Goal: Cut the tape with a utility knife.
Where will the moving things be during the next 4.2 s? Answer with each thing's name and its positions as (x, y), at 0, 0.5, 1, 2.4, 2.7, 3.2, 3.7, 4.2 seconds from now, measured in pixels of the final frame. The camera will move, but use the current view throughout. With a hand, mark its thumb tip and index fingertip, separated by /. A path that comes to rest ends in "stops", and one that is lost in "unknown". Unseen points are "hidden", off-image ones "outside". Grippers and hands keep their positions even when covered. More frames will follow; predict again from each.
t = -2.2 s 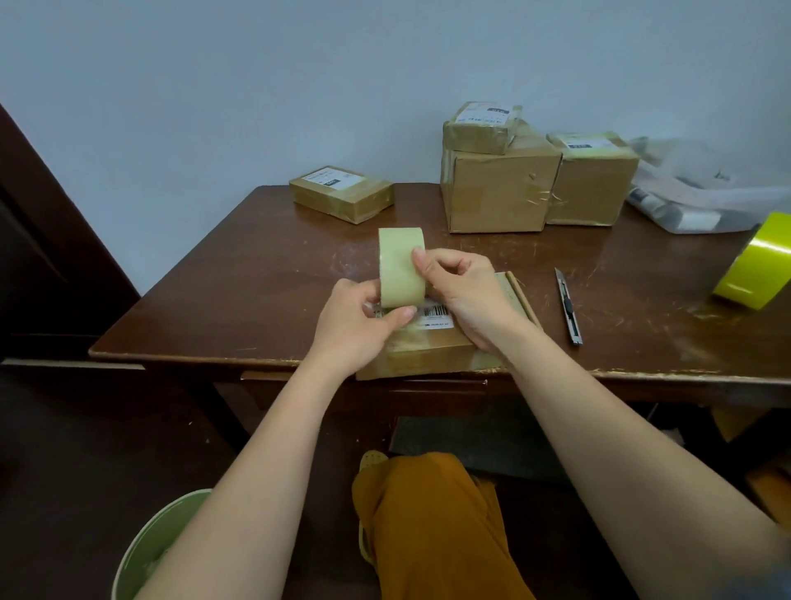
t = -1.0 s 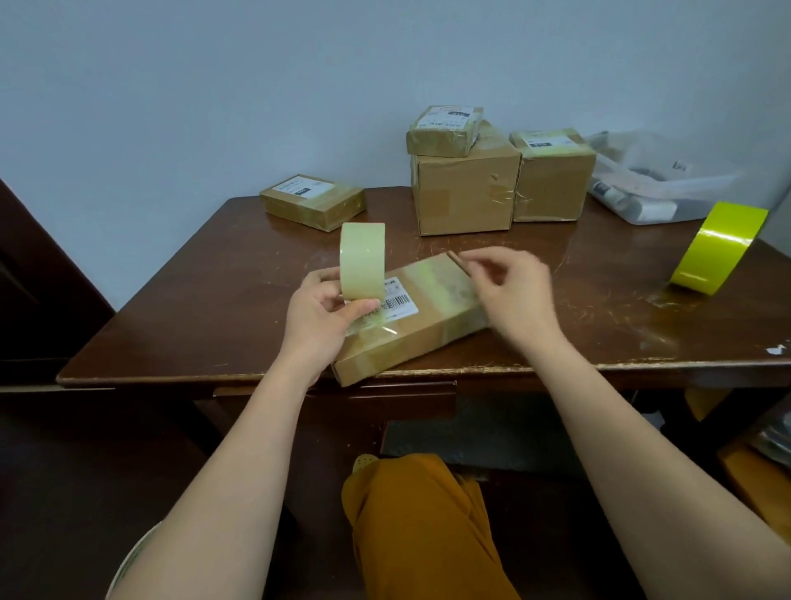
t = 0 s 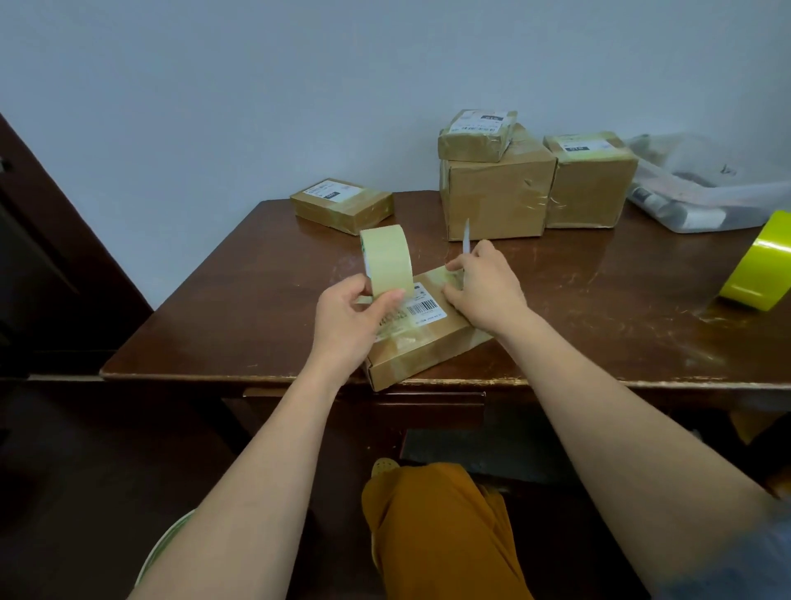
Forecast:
pale transparent tape roll: (387, 260) (380, 255) (382, 254) (389, 246) (460, 238) (630, 292) (665, 276) (660, 280)
metal utility knife: (466, 252) (477, 258) (515, 294) (553, 310) (544, 306) stops
left hand: (400, 289)/(398, 282) (391, 289)/(387, 272) (392, 292)/(380, 290) (403, 283)/(397, 267) (461, 283)/(464, 255) (636, 351)/(597, 323) (649, 323)/(646, 325) (645, 338)/(630, 344)
right hand: (443, 284)/(449, 266) (479, 250)/(465, 235) (481, 273)/(458, 291) (555, 314)/(543, 285) (577, 288)/(558, 266) (641, 299)/(640, 282) (673, 300)/(688, 277) (658, 312)/(666, 287)

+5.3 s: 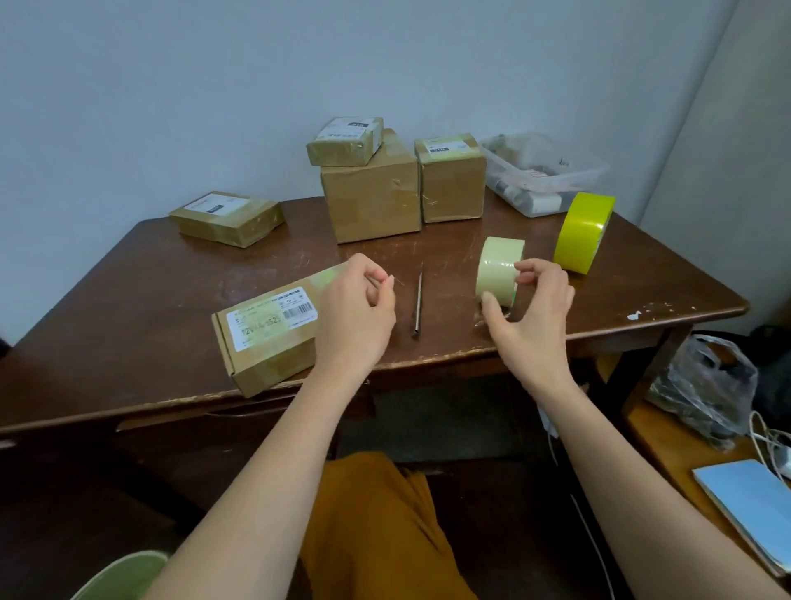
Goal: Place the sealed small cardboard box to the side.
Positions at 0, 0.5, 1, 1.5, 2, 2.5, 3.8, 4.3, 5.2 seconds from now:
flat cardboard box with two labels: (287, 327) (305, 322) (298, 324) (289, 325) (292, 323) (295, 323) (298, 325) (304, 321) (306, 319)
left hand: (387, 274)/(388, 280) (233, 326)/(236, 314) (254, 329)/(268, 313) (265, 328)/(265, 330) (261, 318)/(263, 320) (263, 337)/(258, 336) (252, 326)/(228, 325) (219, 313)/(210, 298) (219, 312)/(225, 305)
right hand: (484, 296)/(516, 267) (445, 279)/(437, 253) (313, 313)/(274, 300) (291, 325)/(261, 324) (263, 338)/(277, 338) (271, 334)/(274, 331) (278, 325)/(288, 299) (261, 384)/(250, 340) (257, 377)/(244, 342)

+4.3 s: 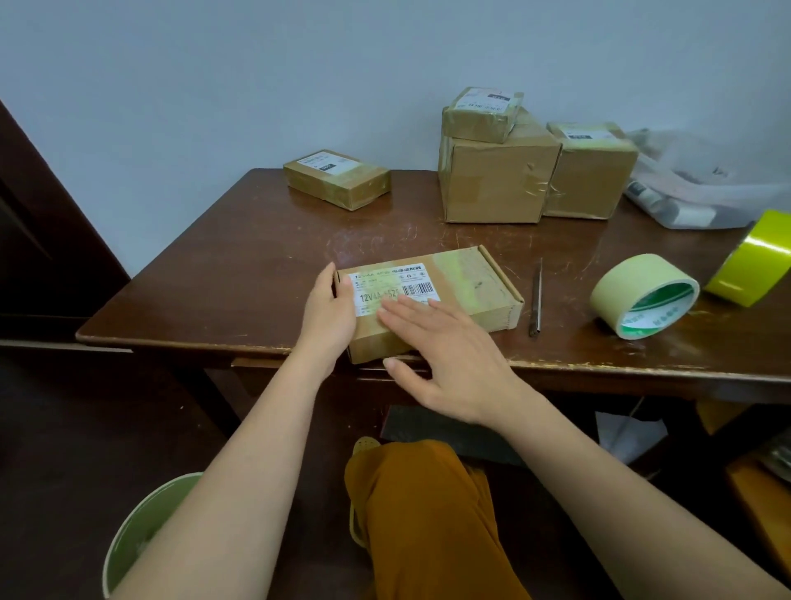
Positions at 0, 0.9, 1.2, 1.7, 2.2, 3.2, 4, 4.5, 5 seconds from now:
flat cardboard box with two labels: (428, 298) (428, 297) (416, 296) (424, 261) (433, 250) (483, 258) (600, 95) (588, 122) (589, 119)
tiny taped cardboard parcel: (482, 114) (482, 114) (482, 114) (482, 114) (482, 114) (482, 114) (488, 109) (504, 113) (503, 111)
left hand: (343, 272)/(332, 256) (341, 272)/(344, 266) (354, 284)/(338, 275) (410, 312)/(370, 287) (354, 252)/(420, 284) (437, 163)/(450, 204) (492, 120)/(455, 92) (504, 139)/(487, 105) (372, 214)/(351, 193)
right hand: (385, 354)/(377, 306) (375, 345)/(367, 307) (457, 315)/(451, 296) (415, 302)/(498, 258) (507, 255)/(472, 257) (559, 161)/(543, 153) (664, 96)/(652, 97) (645, 111)/(656, 115) (512, 126)/(504, 94)

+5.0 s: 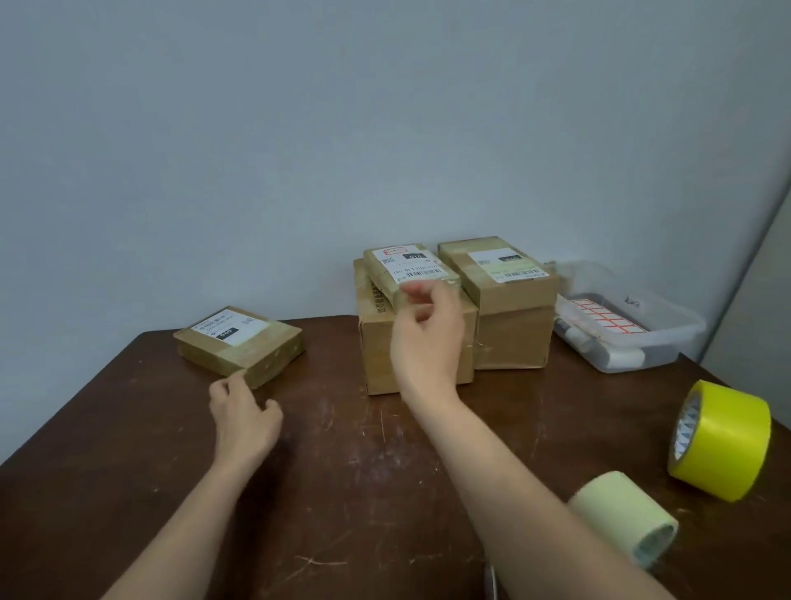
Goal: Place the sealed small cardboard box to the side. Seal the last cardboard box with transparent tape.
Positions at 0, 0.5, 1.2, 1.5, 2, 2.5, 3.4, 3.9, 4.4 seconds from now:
flat cardboard box with 060 label: (239, 345) (239, 345) (236, 379) (233, 439) (246, 512) (279, 537) (316, 575) (313, 581) (307, 598)
left hand: (271, 404)/(246, 376) (193, 399)/(185, 356) (177, 443)/(203, 389) (178, 518)/(200, 472) (96, 590)/(110, 518) (155, 590)/(157, 547) (177, 598)/outside outside/(282, 504) outside/(279, 503)
right hand: (414, 314)/(398, 286) (273, 362)/(300, 338) (267, 376)/(279, 371) (277, 431)/(285, 414) (331, 571)/(316, 512) (375, 579)/(372, 496) (439, 467)/(435, 430) (394, 469)/(384, 441) (350, 499)/(354, 485)

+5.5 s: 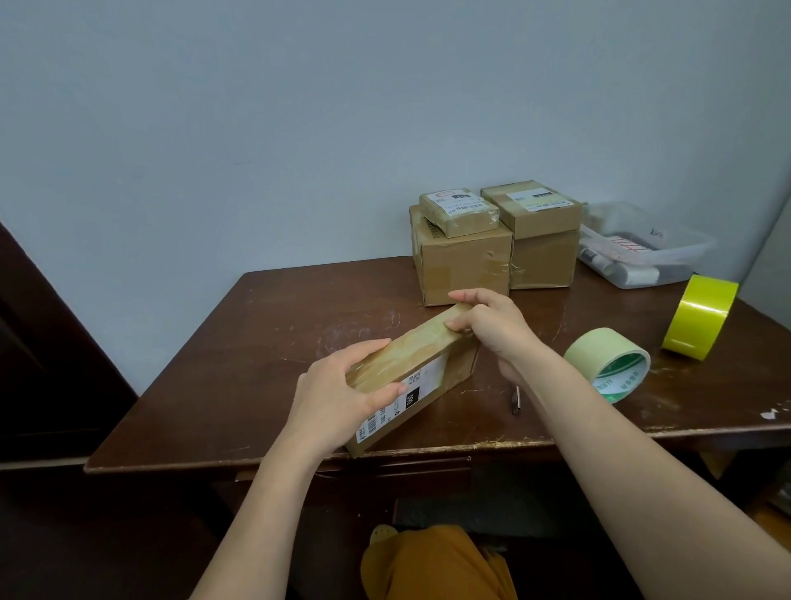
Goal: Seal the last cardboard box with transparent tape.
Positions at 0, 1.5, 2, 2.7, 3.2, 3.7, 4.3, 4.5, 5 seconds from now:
pale transparent tape roll: (609, 364) (610, 358) (627, 357) (633, 239) (550, 264) (490, 234) (492, 254) (491, 260) (490, 271)
flat cardboard box with 060 label: (412, 377) (453, 387) (457, 393) stops
left hand: (403, 380)/(388, 337) (469, 323)/(442, 296) (530, 334)/(532, 313) (526, 308)/(512, 296) (472, 316)/(480, 324) (386, 266)/(396, 278) (379, 276)/(386, 298) (384, 279)/(393, 302) (385, 296)/(389, 320)
right hand: (449, 325)/(444, 296) (572, 354)/(560, 364) (583, 357)/(574, 354) (619, 211)/(589, 204) (554, 229)/(515, 222) (468, 210)/(492, 175) (439, 264)/(485, 218) (441, 270)/(491, 219) (445, 286)/(487, 238)

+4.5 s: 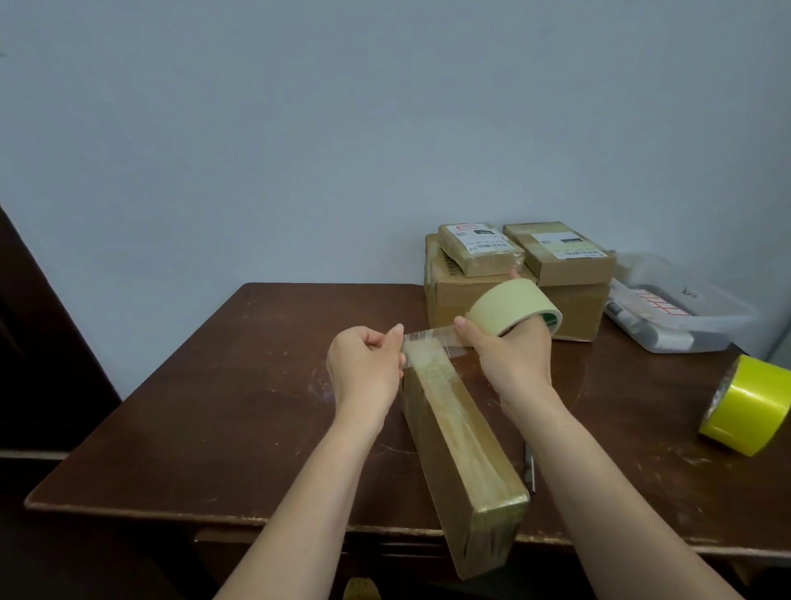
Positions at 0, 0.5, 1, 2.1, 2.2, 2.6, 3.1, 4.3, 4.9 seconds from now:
pale transparent tape roll: (514, 312) (511, 323) (510, 327) (494, 369) (491, 373) (491, 378) (491, 379) (396, 380) (431, 382)
flat cardboard box with 060 label: (462, 452) (462, 452) (462, 452) (464, 457) (463, 456) (452, 455) (450, 454) (401, 482) (401, 494)
left hand: (393, 322)/(400, 351) (392, 340)/(393, 370) (393, 342)/(394, 370) (396, 360)/(394, 369) (397, 363)/(395, 361) (439, 337)/(405, 313) (427, 333)/(426, 342) (384, 448)/(339, 371) (369, 473)/(339, 401)
right hand: (458, 319)/(519, 268) (460, 337)/(513, 287) (457, 337)/(509, 288) (450, 360)/(452, 345) (449, 360)/(447, 347) (449, 356)/(440, 359) (448, 355)/(439, 355) (369, 356)/(393, 316) (390, 380)/(421, 344)

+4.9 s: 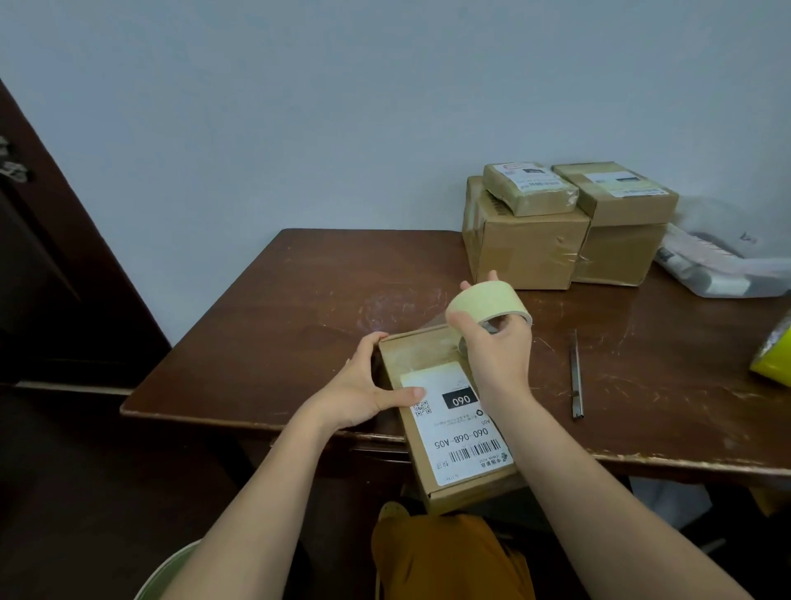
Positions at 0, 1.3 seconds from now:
pale transparent tape roll: (489, 312) (534, 327)
right hand: (448, 310)/(481, 275) (491, 326)/(534, 293)

